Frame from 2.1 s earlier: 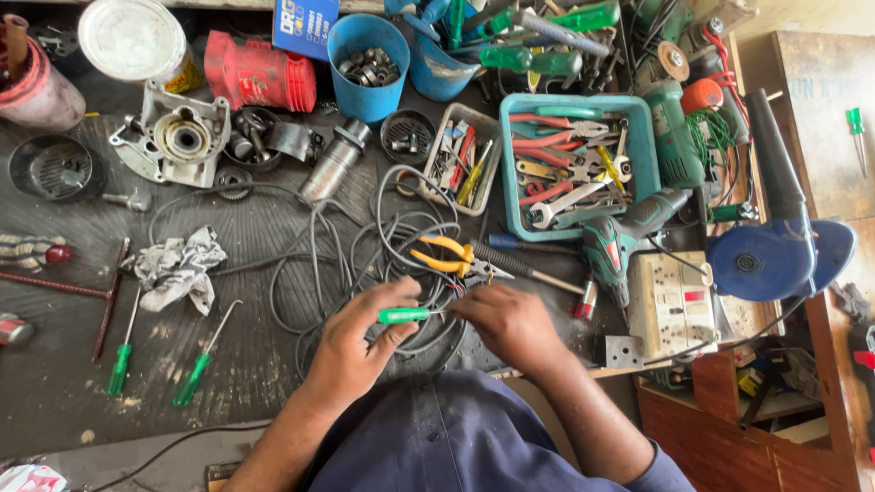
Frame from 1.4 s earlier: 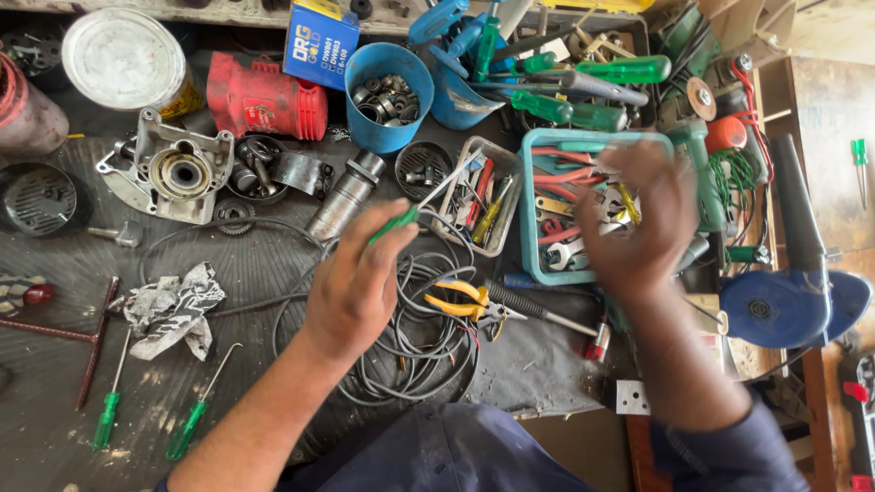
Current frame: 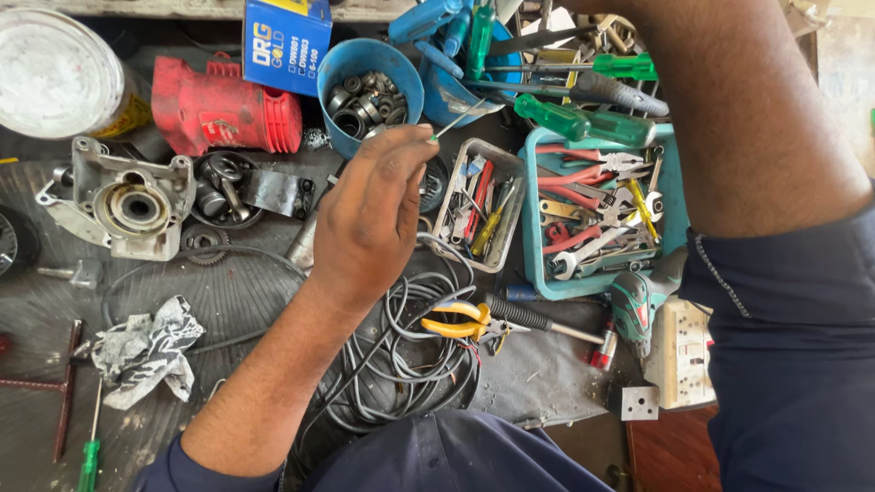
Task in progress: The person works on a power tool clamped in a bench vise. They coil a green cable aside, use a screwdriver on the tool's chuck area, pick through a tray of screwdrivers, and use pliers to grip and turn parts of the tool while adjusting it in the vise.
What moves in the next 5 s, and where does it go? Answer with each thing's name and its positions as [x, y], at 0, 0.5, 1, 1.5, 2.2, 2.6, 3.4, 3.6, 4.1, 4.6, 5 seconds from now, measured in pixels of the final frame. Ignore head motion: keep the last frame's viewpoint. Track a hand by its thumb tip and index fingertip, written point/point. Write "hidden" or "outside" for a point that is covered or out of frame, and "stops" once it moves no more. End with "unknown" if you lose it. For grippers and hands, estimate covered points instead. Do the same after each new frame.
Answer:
small green-handled screwdriver: [437, 135] [433, 136] [410, 270] [381, 225] [354, 185] [370, 153] [398, 95] [393, 95] [363, 167] [329, 248] [299, 320]
green and black handled screwdriver: hidden hidden hidden hidden [541, 37] [541, 37] [541, 37] hidden hidden hidden [373, 248]
left hand: [420, 165]/[426, 143] [404, 186]/[433, 153] [465, 256]/[474, 255] [445, 190]/[474, 145] [463, 155]/[470, 134] [411, 34]/outside [431, 44]/[440, 14] [434, 45]/[453, 9] unknown

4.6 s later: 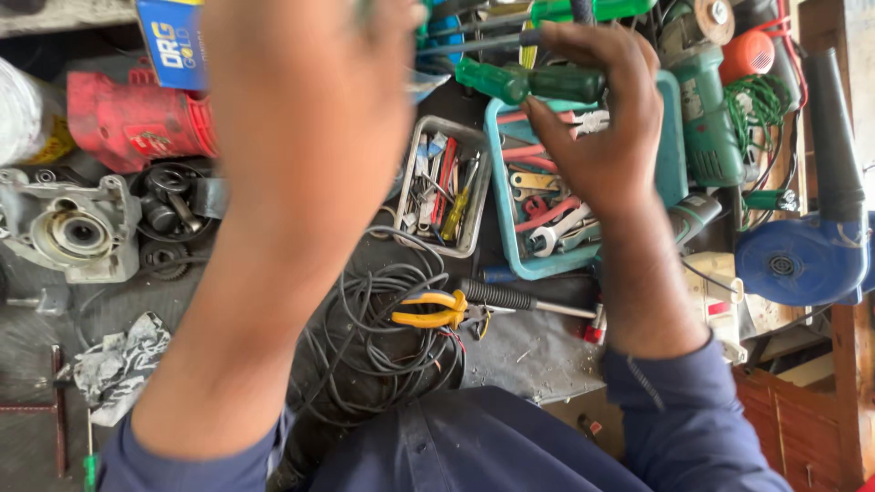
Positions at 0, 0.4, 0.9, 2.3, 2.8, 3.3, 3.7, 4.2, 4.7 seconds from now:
small green-handled screwdriver: [247, 260] [222, 339] [284, 428] hidden [830, 325] outside hidden hidden hidden
green and black handled screwdriver: hidden [283, 259] [336, 351] [384, 311] [398, 319] [412, 327] [381, 390] [427, 400] [347, 428]
left hand: [402, 11]/[383, 12] [180, 248]/[177, 215] [245, 373]/[239, 335] [314, 342]/[313, 316] unknown
right hand: [533, 105]/[576, 36] [503, 268]/[535, 231] [483, 350]/[461, 349] [800, 308]/[780, 294] [841, 315]/[833, 311] outside outside [691, 373]/[672, 335] [459, 423]/[457, 407]

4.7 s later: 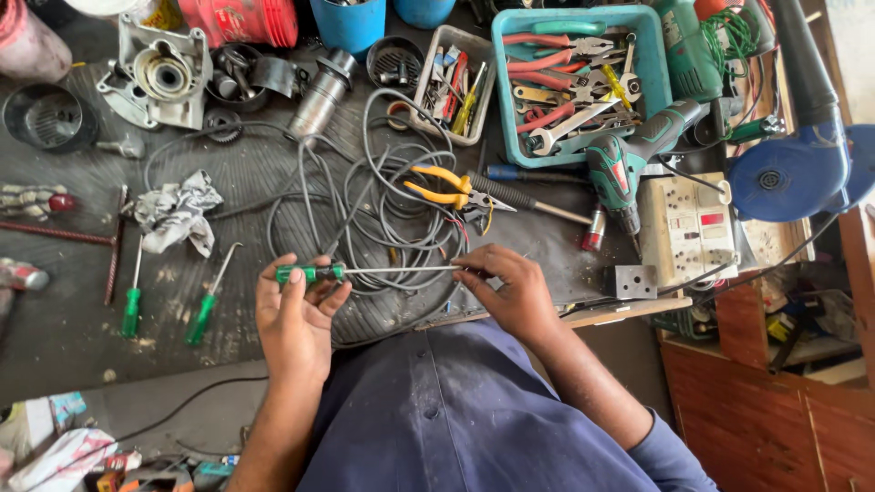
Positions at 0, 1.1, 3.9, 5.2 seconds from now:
green and black handled screwdriver: [355, 271] [372, 208] hidden hidden
left hand: [297, 273]/[291, 258] [367, 214]/[299, 163] outside outside
right hand: [457, 278]/[456, 261] [456, 260]/[449, 251] [447, 281]/[443, 282] [446, 272]/[441, 278]

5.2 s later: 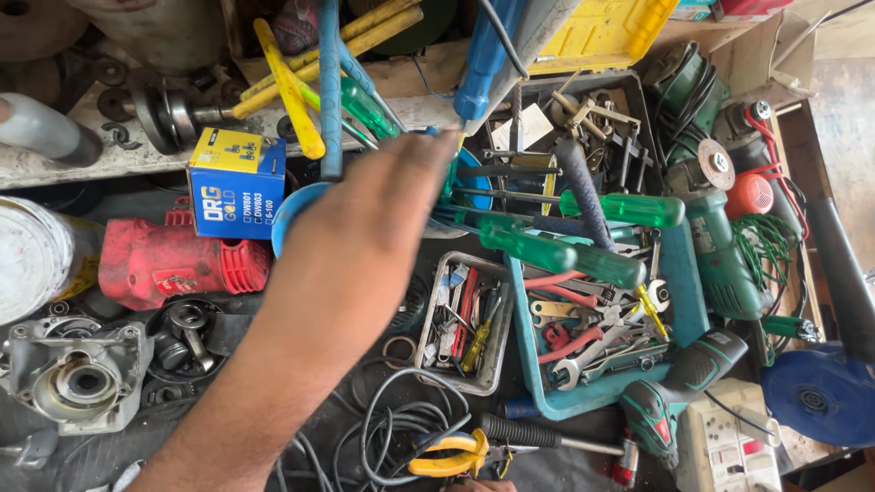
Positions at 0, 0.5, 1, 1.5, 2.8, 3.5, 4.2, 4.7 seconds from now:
long translucent green screwdriver: [376, 116] [376, 116] [378, 130] [406, 145] [195, 483] outside outside [430, 190]
blue T-handle wrench: hidden [462, 251] [425, 229] stops
left hand: [398, 218]/[436, 143] [442, 272]/[456, 229] [369, 167]/[363, 81] [440, 184]/[439, 111] outside outside outside [475, 184]/[496, 135]
right hand: [449, 488]/[442, 483] [450, 487]/[440, 482] [464, 477]/[440, 487] outside/[447, 484] [457, 484]/[460, 472] outside outside outside

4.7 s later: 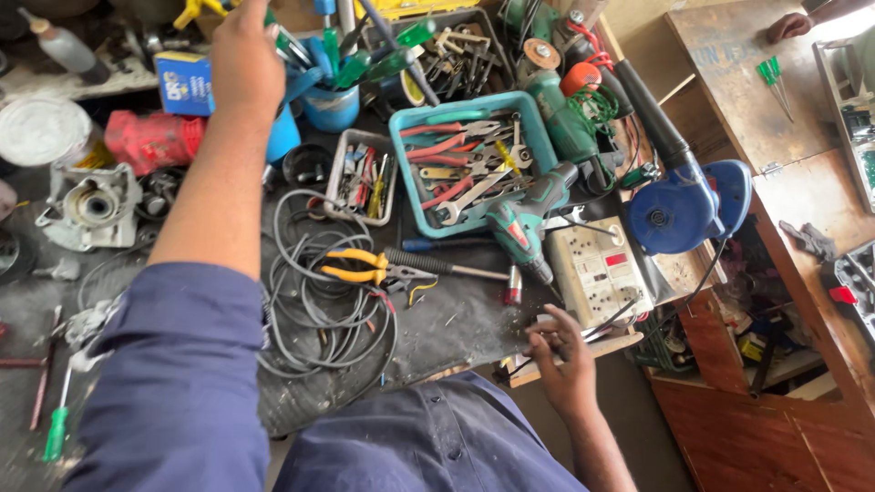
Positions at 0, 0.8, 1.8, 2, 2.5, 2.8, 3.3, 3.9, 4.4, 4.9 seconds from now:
left hand: [286, 8]/outside [328, 407]/[331, 389] [315, 342]/[377, 284] [261, 440]/[324, 329] outside/[363, 447] outside/[399, 462] outside/[373, 457] [326, 436]/[307, 427] [329, 324]/[305, 275] [330, 329]/[313, 297]
right hand: [533, 337]/[548, 308] [430, 342]/[433, 334] [350, 457]/[298, 378] [327, 454]/[297, 357] [401, 366]/[356, 368] [409, 407]/[346, 402] [373, 413]/[350, 427] [393, 347]/[387, 353] [407, 309]/[409, 315] [358, 294]/[357, 255]

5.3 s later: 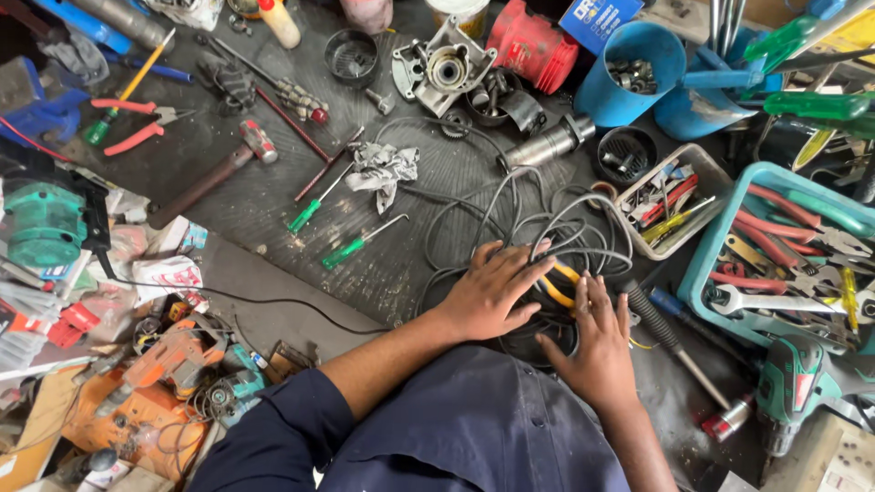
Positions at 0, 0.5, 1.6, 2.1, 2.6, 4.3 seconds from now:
slim green-handled screwdriver: [320, 200] [320, 196] [550, 339] [585, 355] [594, 352] hidden
left hand: [535, 310]/[550, 258] [326, 200]/[308, 182] [522, 344]/[521, 319] [541, 364]/[542, 333] [559, 354]/[568, 329] [569, 335]/[582, 321]
right hand: [544, 337]/[586, 279] [555, 328]/[586, 278] [658, 377]/[659, 363] [694, 389]/[697, 379] [675, 399]/[681, 389] outside

